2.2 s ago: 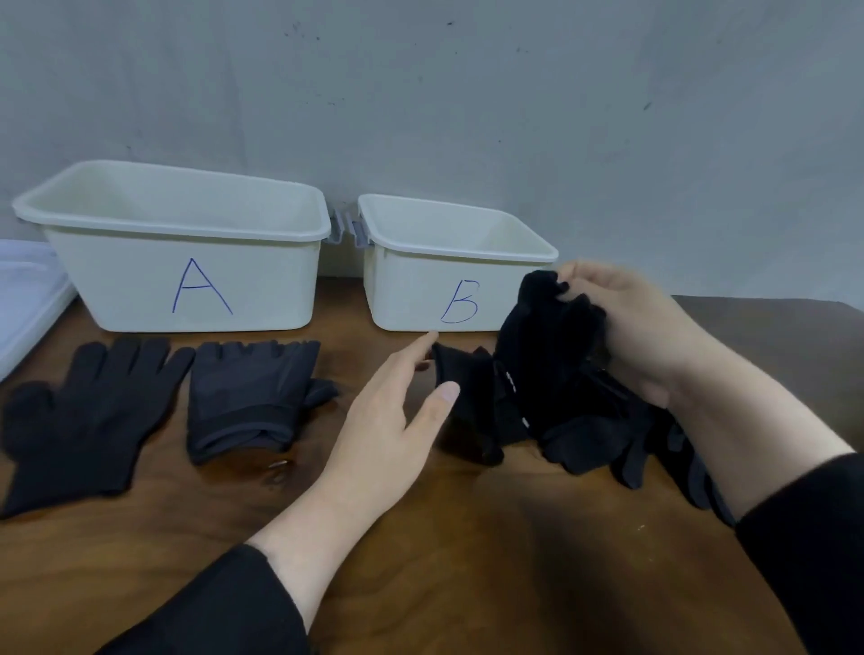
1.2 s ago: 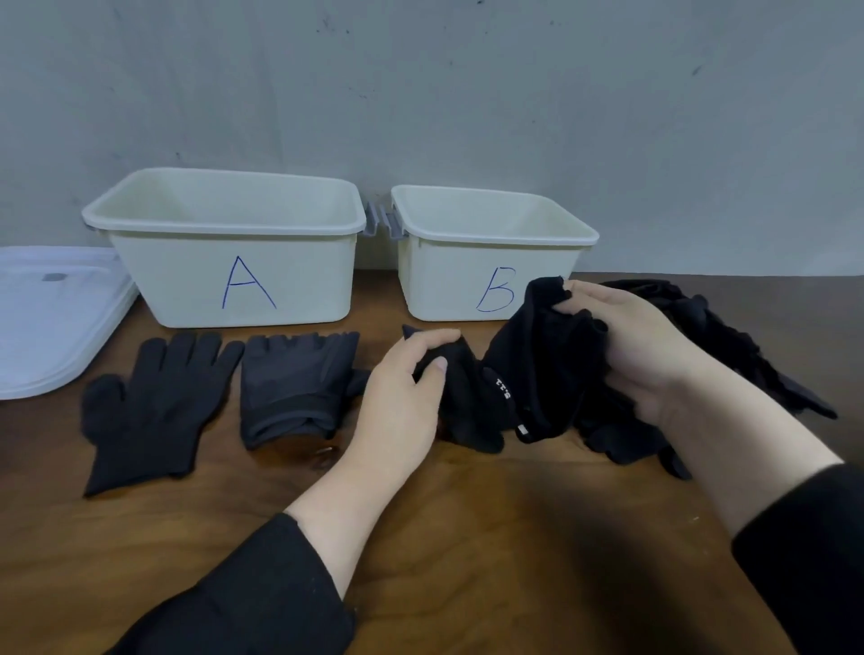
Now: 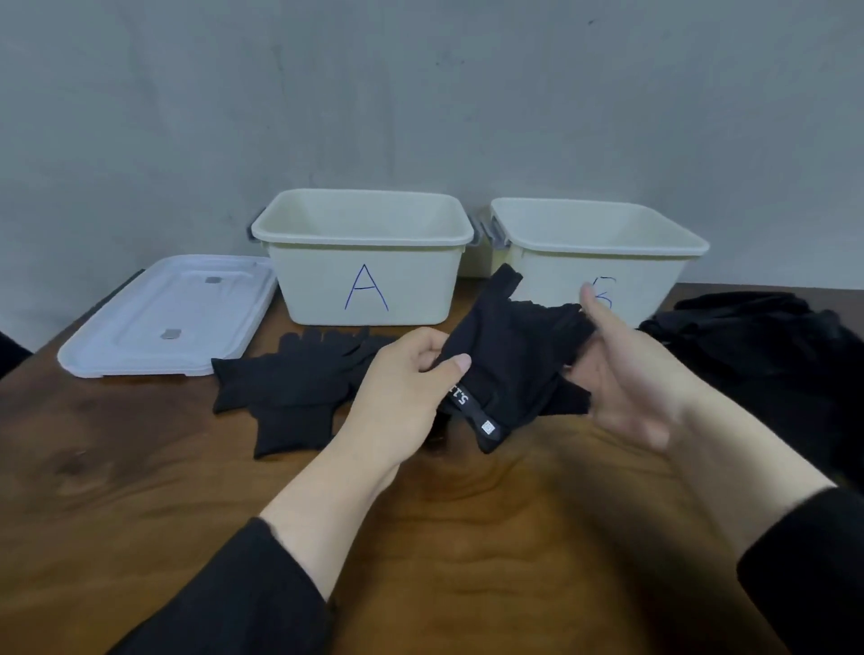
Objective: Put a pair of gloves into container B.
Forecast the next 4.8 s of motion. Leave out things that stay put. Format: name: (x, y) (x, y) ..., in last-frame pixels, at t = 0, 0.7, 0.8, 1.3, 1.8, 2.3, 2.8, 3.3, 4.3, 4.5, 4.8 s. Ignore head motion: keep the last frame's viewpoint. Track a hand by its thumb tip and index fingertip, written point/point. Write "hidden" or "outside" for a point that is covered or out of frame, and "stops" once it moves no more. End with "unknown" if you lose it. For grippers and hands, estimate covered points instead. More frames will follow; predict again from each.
black fingerless glove with 5.11 strap: (513, 358) (522, 359) (514, 360) (525, 370) (533, 386) (566, 420) (566, 420) (566, 420) (566, 420) (566, 420) (560, 370)
black fingerless glove with 5.11 strap: (371, 354) (371, 354) (371, 354) (430, 366) (426, 318) (526, 355) (609, 329) (543, 366) (540, 381) (538, 380) (543, 368)
black fingerless glove with grey palm: (417, 418) (417, 418) (417, 418) (417, 418) (417, 418) (417, 418) (395, 359) (383, 373) stops
left hand: (463, 356)/(473, 353) (411, 399)/(412, 384) (418, 417)/(418, 387) (423, 394)/(424, 380) (403, 318)/(413, 322) (506, 381)/(510, 352) (448, 392)/(455, 351) (514, 422)/(518, 404) (517, 434)/(521, 414) (518, 430)/(524, 416) (540, 363)/(534, 295)
right hand: (577, 288)/(512, 321) (520, 389)/(524, 334) (531, 396)/(524, 372) (547, 409)/(542, 384) (540, 388)/(529, 381) (525, 365)/(508, 359) (635, 328)/(612, 311) (544, 413)/(523, 382) (569, 379)/(573, 392) (550, 397)/(556, 351) (572, 387)/(545, 341)

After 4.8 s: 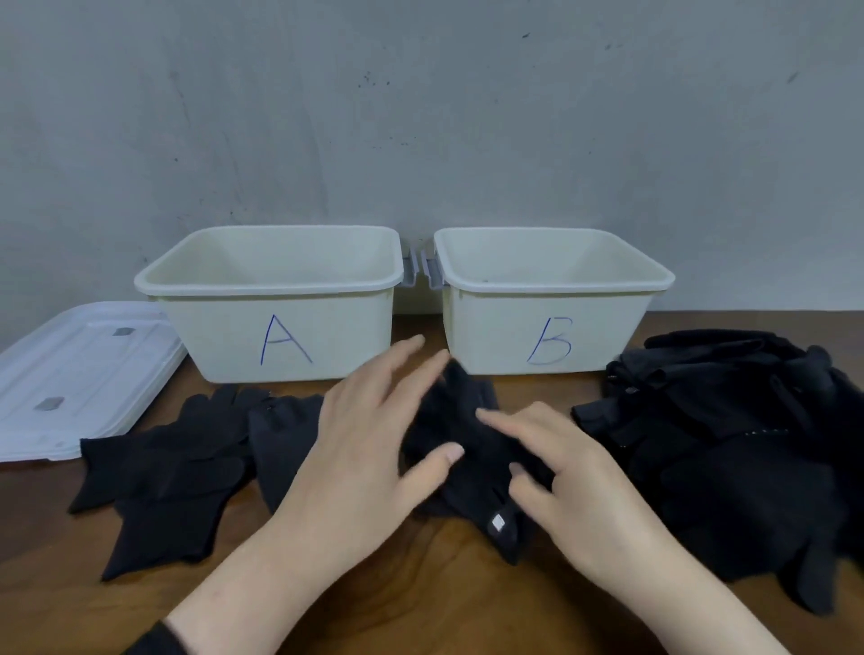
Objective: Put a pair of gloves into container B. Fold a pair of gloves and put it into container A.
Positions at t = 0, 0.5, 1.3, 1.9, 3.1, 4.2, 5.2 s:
black fingerless glove with 5.11 strap: (470, 466) (480, 401) (516, 279) (451, 255) hidden hidden hidden
black fingerless glove with 5.11 strap: (462, 452) (495, 378) (502, 256) (449, 251) hidden hidden hidden
black knit glove with dotted palm: (175, 455) (175, 455) (175, 455) (175, 455) (175, 455) (202, 458) (353, 430)
left hand: (458, 445)/(451, 356) (490, 334)/(470, 333) (443, 318)/(455, 295) (407, 292)/(432, 277) (199, 542)/(212, 497) (133, 488)/(146, 477) (319, 335)/(297, 365)
right hand: (510, 465)/(472, 410) (538, 383)/(534, 325) (522, 235)/(534, 241) (470, 244)/(458, 257) (266, 538)/(277, 524) (184, 562)/(223, 539) (377, 337)/(358, 330)

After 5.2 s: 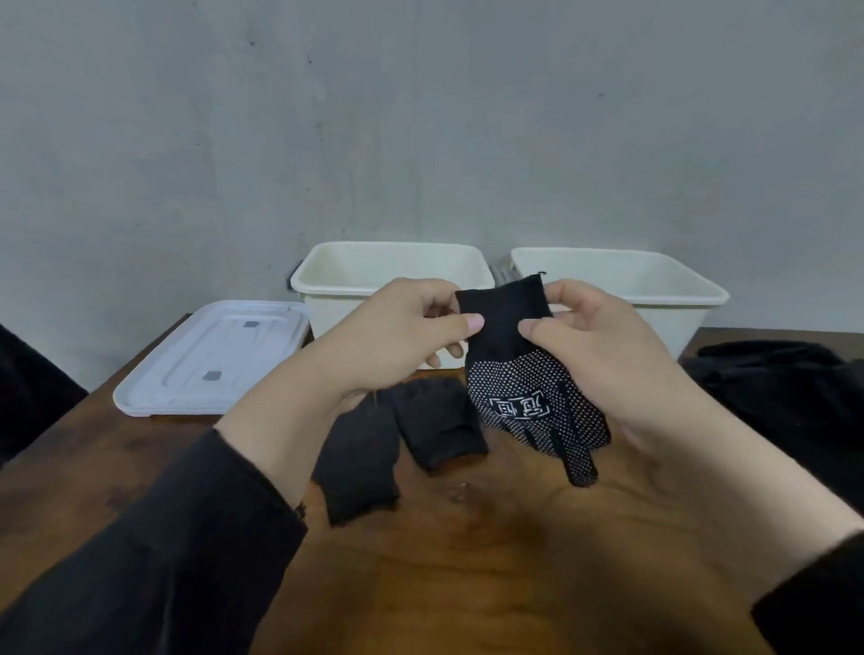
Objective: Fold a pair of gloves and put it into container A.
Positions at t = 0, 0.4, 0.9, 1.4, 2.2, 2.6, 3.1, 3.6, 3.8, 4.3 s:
black knit glove with dotted palm: (359, 462) (359, 462) (359, 462) (355, 442) (496, 428) (611, 388) (560, 432) (582, 435) (594, 438) (594, 439)
black knit glove with dotted palm: (527, 378) (583, 325) (570, 441) (577, 455) (577, 455) (577, 455) (577, 455) (610, 450) (630, 452) (632, 451)
left hand: (480, 321)/(459, 342) (561, 306)/(571, 303) (530, 491)/(555, 472) (406, 505)/(397, 485) (459, 362)/(494, 367) (536, 487)/(553, 476) (540, 495)/(560, 471) (543, 496)/(555, 480) (546, 476)/(552, 456) (575, 515)/(568, 467)
right hand: (522, 324)/(509, 318) (613, 301)/(599, 301) (570, 505)/(556, 487) (453, 485)/(437, 456) (485, 406)/(472, 382) (610, 311)/(601, 323) (583, 484)/(565, 472) (587, 494)/(565, 479) (588, 505)/(566, 472) (589, 497)/(575, 478)

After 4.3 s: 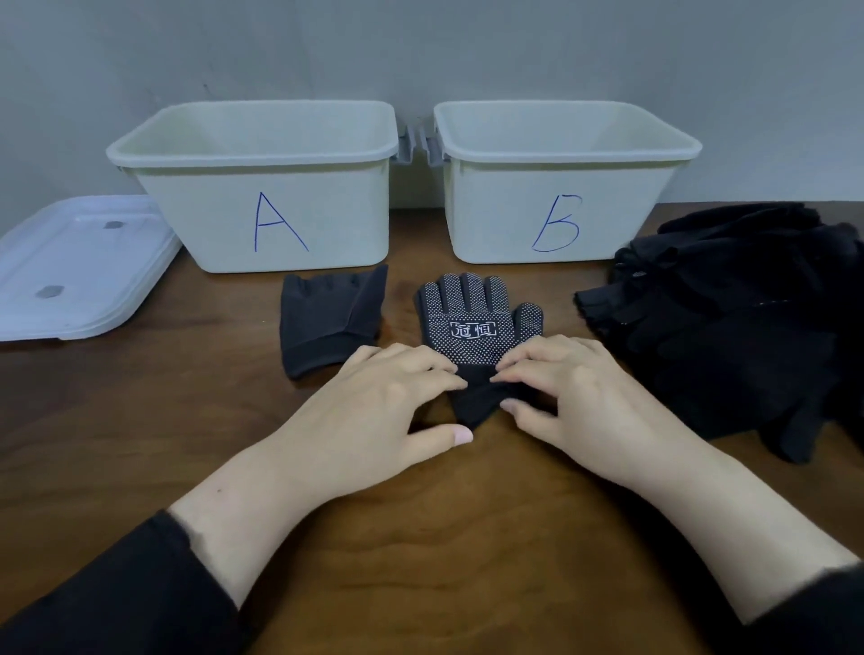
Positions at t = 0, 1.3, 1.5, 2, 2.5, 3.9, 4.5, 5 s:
black knit glove with dotted palm: (474, 338) (463, 329) (459, 328) (451, 358) (457, 353) (408, 252) (290, 86) (283, 164)
black knit glove with dotted palm: (474, 354) (465, 329) (454, 329) (430, 363) (448, 350) (382, 237) (263, 74) (262, 162)
left hand: (473, 427)/(477, 372) (442, 372)/(464, 351) (460, 376)/(466, 328) (426, 359)/(436, 333) (433, 331)/(439, 308) (365, 207)/(390, 202) (155, 124)/(177, 120) (158, 128)/(183, 125)
right hand: (499, 404)/(487, 383) (491, 372)/(479, 356) (500, 378)/(479, 330) (487, 363)/(476, 345) (480, 332)/(478, 323) (418, 238)/(396, 222) (282, 71)/(282, 81) (276, 127)/(305, 138)

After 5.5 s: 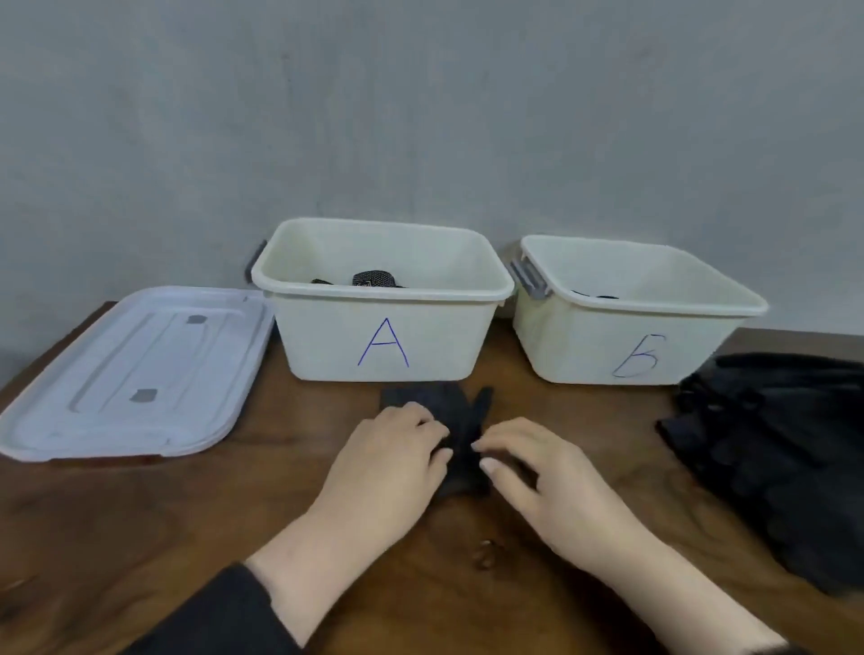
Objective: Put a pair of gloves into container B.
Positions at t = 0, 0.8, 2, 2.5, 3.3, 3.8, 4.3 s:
black fingerless glove with grey palm: (445, 421) (494, 454) (494, 454) (494, 454) (494, 454) (475, 433) (516, 436)
black fingerless glove with 5.11 strap: hidden hidden outside outside (605, 467) (586, 464) (537, 496)
left hand: (454, 436)/(454, 423) (594, 483)/(577, 450) (703, 500)/(698, 472) (711, 476)/(707, 439) (572, 502)/(606, 473) (499, 469)/(494, 439) (543, 452)/(531, 424)
right hand: (486, 457)/(468, 446) (638, 476)/(616, 462) outside outside (679, 471)/(669, 479) (630, 531)/(609, 497) (581, 537)/(557, 507)

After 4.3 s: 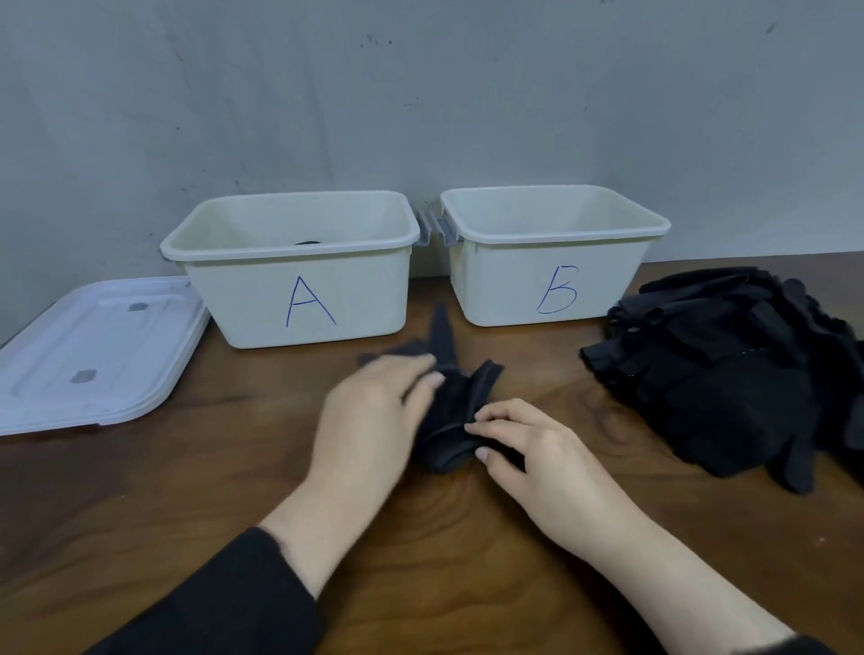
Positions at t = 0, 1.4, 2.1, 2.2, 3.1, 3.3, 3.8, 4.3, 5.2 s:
black fingerless glove with grey palm: (419, 365) (295, 392) stops
black fingerless glove with 5.11 strap: (455, 421) (309, 443) stops
black knit glove with dotted palm: hidden outside outside outside (689, 371) (566, 352) (461, 408) stops
left hand: (435, 372)/(429, 351) (503, 382)/(505, 369) (601, 390)/(603, 375) (599, 389)/(600, 375) (608, 368)/(589, 315) (506, 361)/(520, 355) (395, 369)/(429, 364) (474, 398)/(490, 378) (677, 438)/(685, 418)
right hand: (482, 446)/(463, 425) (548, 364)/(533, 370) (772, 335)/(786, 320) (773, 328)/(787, 315) (703, 266)/(680, 286) (579, 269)/(582, 287) (480, 448)/(468, 424) (535, 409)/(519, 409) (825, 425)/outside

